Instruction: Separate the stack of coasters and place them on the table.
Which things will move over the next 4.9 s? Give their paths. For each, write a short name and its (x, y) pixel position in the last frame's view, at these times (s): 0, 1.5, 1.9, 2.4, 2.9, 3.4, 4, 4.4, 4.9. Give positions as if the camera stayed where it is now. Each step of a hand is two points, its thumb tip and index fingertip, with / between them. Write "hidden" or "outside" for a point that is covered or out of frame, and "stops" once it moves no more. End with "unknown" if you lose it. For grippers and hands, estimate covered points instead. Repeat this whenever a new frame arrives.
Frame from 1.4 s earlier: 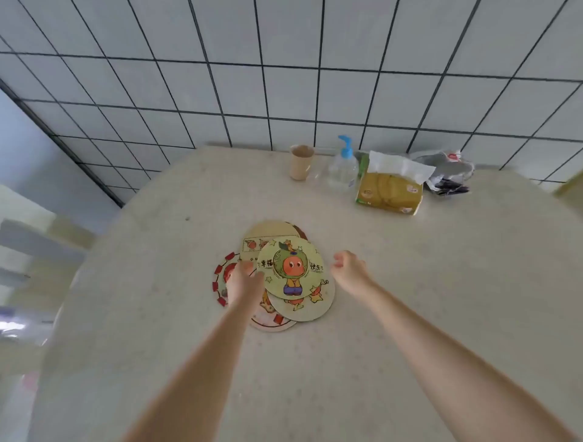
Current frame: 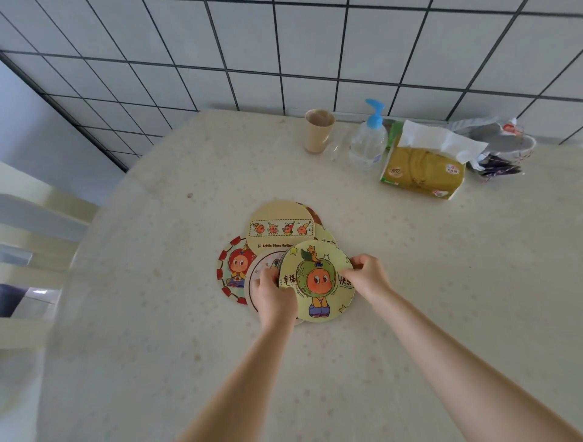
green coaster with green-hooded character: (316, 281) (181, 190) (184, 192) (161, 262) (165, 292) (146, 294) stops
pale Twinkle Twinkle coaster: hidden (183, 221) (183, 224) (183, 199) stops
pink coaster with toast character: (258, 273) (258, 273) (258, 273) (258, 273) (258, 273) (258, 273) (283, 264) (286, 243) (270, 254)
tan coaster with character strip: (281, 228) (281, 228) (281, 228) (281, 228) (281, 228) (281, 228) (281, 228) (281, 228) (256, 216)
left hand: (283, 294)/(284, 272) (153, 196)/(158, 189) (150, 190)/(154, 190) (121, 265)/(125, 263) (118, 302)/(123, 294) (208, 280)/(217, 268) (251, 260)/(249, 253) (251, 234)/(251, 229) (231, 253)/(230, 248)
right hand: (342, 271)/(343, 267) (202, 175)/(199, 173) (206, 178)/(206, 178) (180, 247)/(182, 241) (187, 277)/(194, 266) (291, 272)/(294, 258) (313, 246)/(311, 246) (314, 230)/(309, 228) (296, 232)/(299, 222)

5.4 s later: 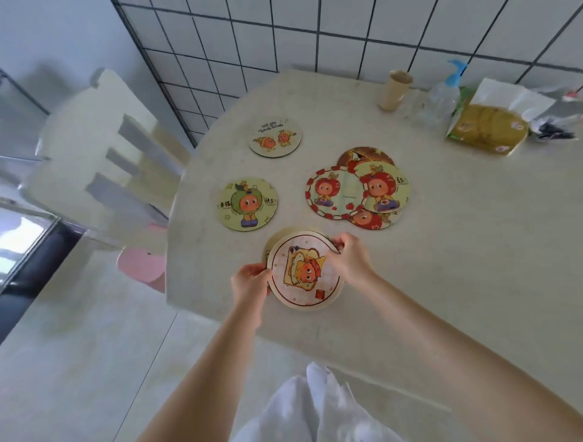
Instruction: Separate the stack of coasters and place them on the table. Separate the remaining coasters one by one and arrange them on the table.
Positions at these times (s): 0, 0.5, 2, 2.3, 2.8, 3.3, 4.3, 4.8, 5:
pink coaster with toast character: (305, 270) (292, 299) (393, 332) stops
tan coaster with character strip: (281, 237) (267, 285) stops
coaster with red striped border: (333, 192) (333, 192) (333, 192) (333, 192) (337, 190) (381, 177) (436, 219) (542, 360) (534, 373)
green coaster with red-hooded character: (383, 187) (383, 187) (383, 187) (383, 187) (383, 187) (394, 211) (416, 260) (500, 395) (485, 406)
left hand: (271, 272)/(268, 268) (256, 307)/(255, 303) (348, 269)/(353, 258) (324, 216)/(316, 204) (321, 191)/(302, 189) (356, 184)/(354, 177) (392, 221)/(395, 214) (488, 350)/(489, 346) (482, 364)/(476, 357)
right hand: (325, 249)/(329, 244) (318, 285)/(317, 279) (450, 264)/(441, 256) (401, 206)/(398, 202) (361, 184)/(361, 183) (402, 174)/(395, 177) (464, 215)/(456, 207) (572, 353)/(564, 343) (567, 365)/(559, 360)

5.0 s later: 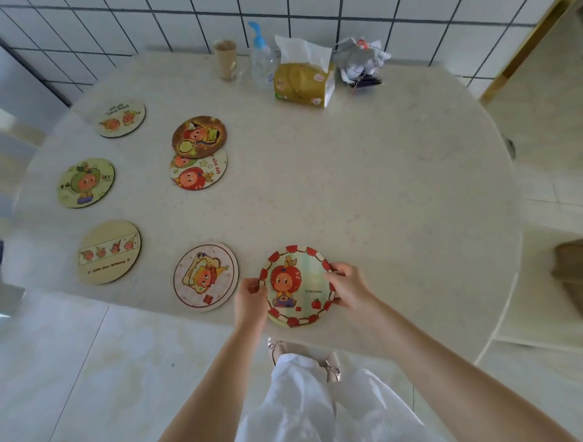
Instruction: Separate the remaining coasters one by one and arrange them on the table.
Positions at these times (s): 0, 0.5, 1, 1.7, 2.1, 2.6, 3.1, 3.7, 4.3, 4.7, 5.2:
coaster with red striped border: (297, 285) (315, 290) (400, 311) stops
green coaster with red-hooded character: (284, 324) (287, 279) stops
brown cartoon coaster: (200, 137) (200, 137) (200, 137) (200, 137) (200, 137) (200, 137) (203, 141) (202, 161) (205, 158) (275, 165) (423, 223)
Have a nice day coaster: (198, 170) (198, 170) (198, 170) (198, 170) (198, 170) (198, 170) (198, 170) (198, 170) (209, 187) (276, 201) (418, 264)
left hand: (262, 286)/(263, 282) (279, 288)/(279, 280) (366, 308)/(366, 302) (338, 292)/(342, 283) (249, 235)/(252, 228) (177, 158)/(175, 153) (173, 142)/(172, 140) (170, 161)/(169, 162) (178, 156)/(174, 155) (248, 164)/(244, 165) (397, 223)/(394, 224)
right hand: (323, 275)/(316, 272) (353, 279)/(343, 286) (439, 305)/(432, 300) (424, 270)/(415, 263) (320, 199)/(312, 199) (236, 133)/(234, 134) (219, 129)/(221, 128) (212, 151)/(215, 153) (217, 146)/(214, 141) (296, 155)/(295, 157) (462, 215)/(460, 215)

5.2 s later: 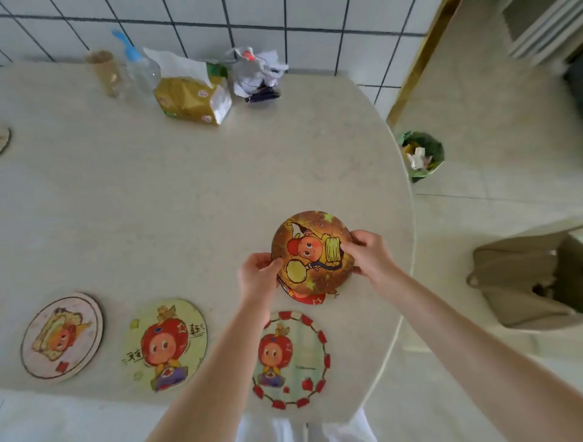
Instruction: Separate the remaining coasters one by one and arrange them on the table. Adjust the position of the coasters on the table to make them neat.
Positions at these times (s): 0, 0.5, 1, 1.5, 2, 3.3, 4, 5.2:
brown cartoon coaster: (312, 252) (335, 234) (335, 206) (339, 151) (330, 149) (329, 159) stops
Have a nice day coaster: (312, 297) (333, 274) (328, 248) stops
left hand: (279, 257)/(276, 258) (305, 244)/(301, 243) (295, 216)/(295, 210) (308, 158)/(307, 153) (305, 152)/(304, 149) (307, 152)/(300, 139) (305, 206)/(309, 196) (258, 304)/(263, 289)
right hand: (342, 246)/(337, 248) (364, 220)/(364, 230) (366, 190)/(361, 194) (364, 136)/(361, 129) (356, 136)/(353, 142) (359, 178)/(358, 171) (373, 215)/(368, 214) (343, 282)/(340, 271)

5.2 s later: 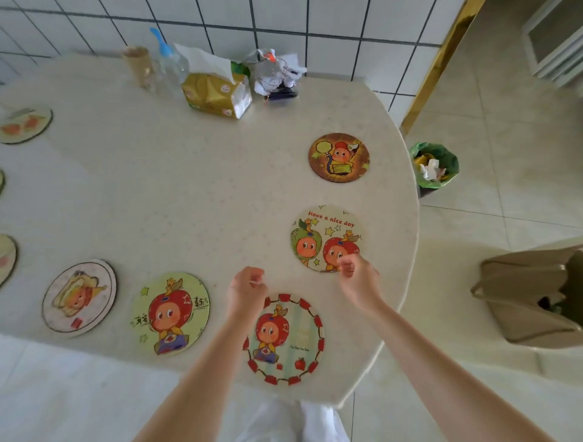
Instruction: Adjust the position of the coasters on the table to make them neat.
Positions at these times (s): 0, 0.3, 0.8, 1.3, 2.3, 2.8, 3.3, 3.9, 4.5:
green coaster with red-hooded character: (170, 313) (170, 313) (170, 313) (170, 313) (181, 315) stops
left hand: (257, 286)/(263, 273) (191, 339)/(195, 323) (170, 363)/(176, 341) (145, 361)/(142, 338) (135, 311)/(139, 304) (52, 308)/(67, 304) (60, 280)/(75, 256) (48, 279)/(50, 274) (26, 316)/(28, 316)
right hand: (341, 273)/(338, 263) (324, 337)/(326, 324) (324, 340)/(325, 331) (264, 311)/(258, 302) (206, 324)/(199, 341) (123, 336)/(142, 319) (58, 342)/(67, 338) (85, 303)/(102, 295) (104, 290)/(110, 272)

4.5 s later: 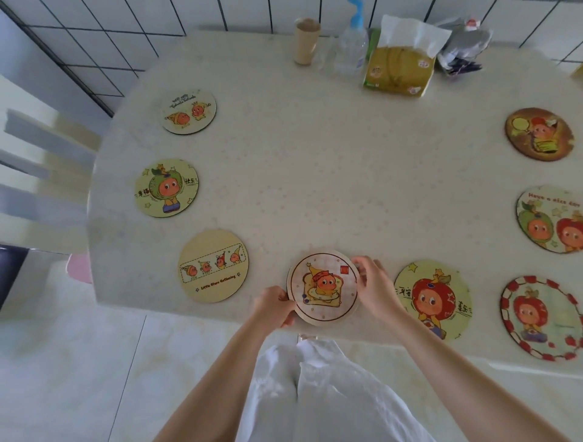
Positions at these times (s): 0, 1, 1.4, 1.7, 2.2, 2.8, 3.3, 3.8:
tan coaster with character strip: (213, 265) (224, 266) (223, 272) (224, 277) (224, 277) (224, 277) (224, 277) hidden
left hand: (289, 306)/(289, 306) (183, 276)/(186, 272) (170, 271)/(171, 266) (153, 261)/(163, 251) (133, 209)/(136, 200) (132, 189)/(132, 184) (157, 124)/(155, 118) (156, 113)/(158, 103)
right hand: (359, 278)/(354, 261) (243, 251)/(245, 246) (236, 261)/(239, 260) (236, 262)/(241, 254) (199, 181)/(203, 178) (199, 193)/(191, 193) (215, 103)/(215, 100) (217, 109)/(214, 107)

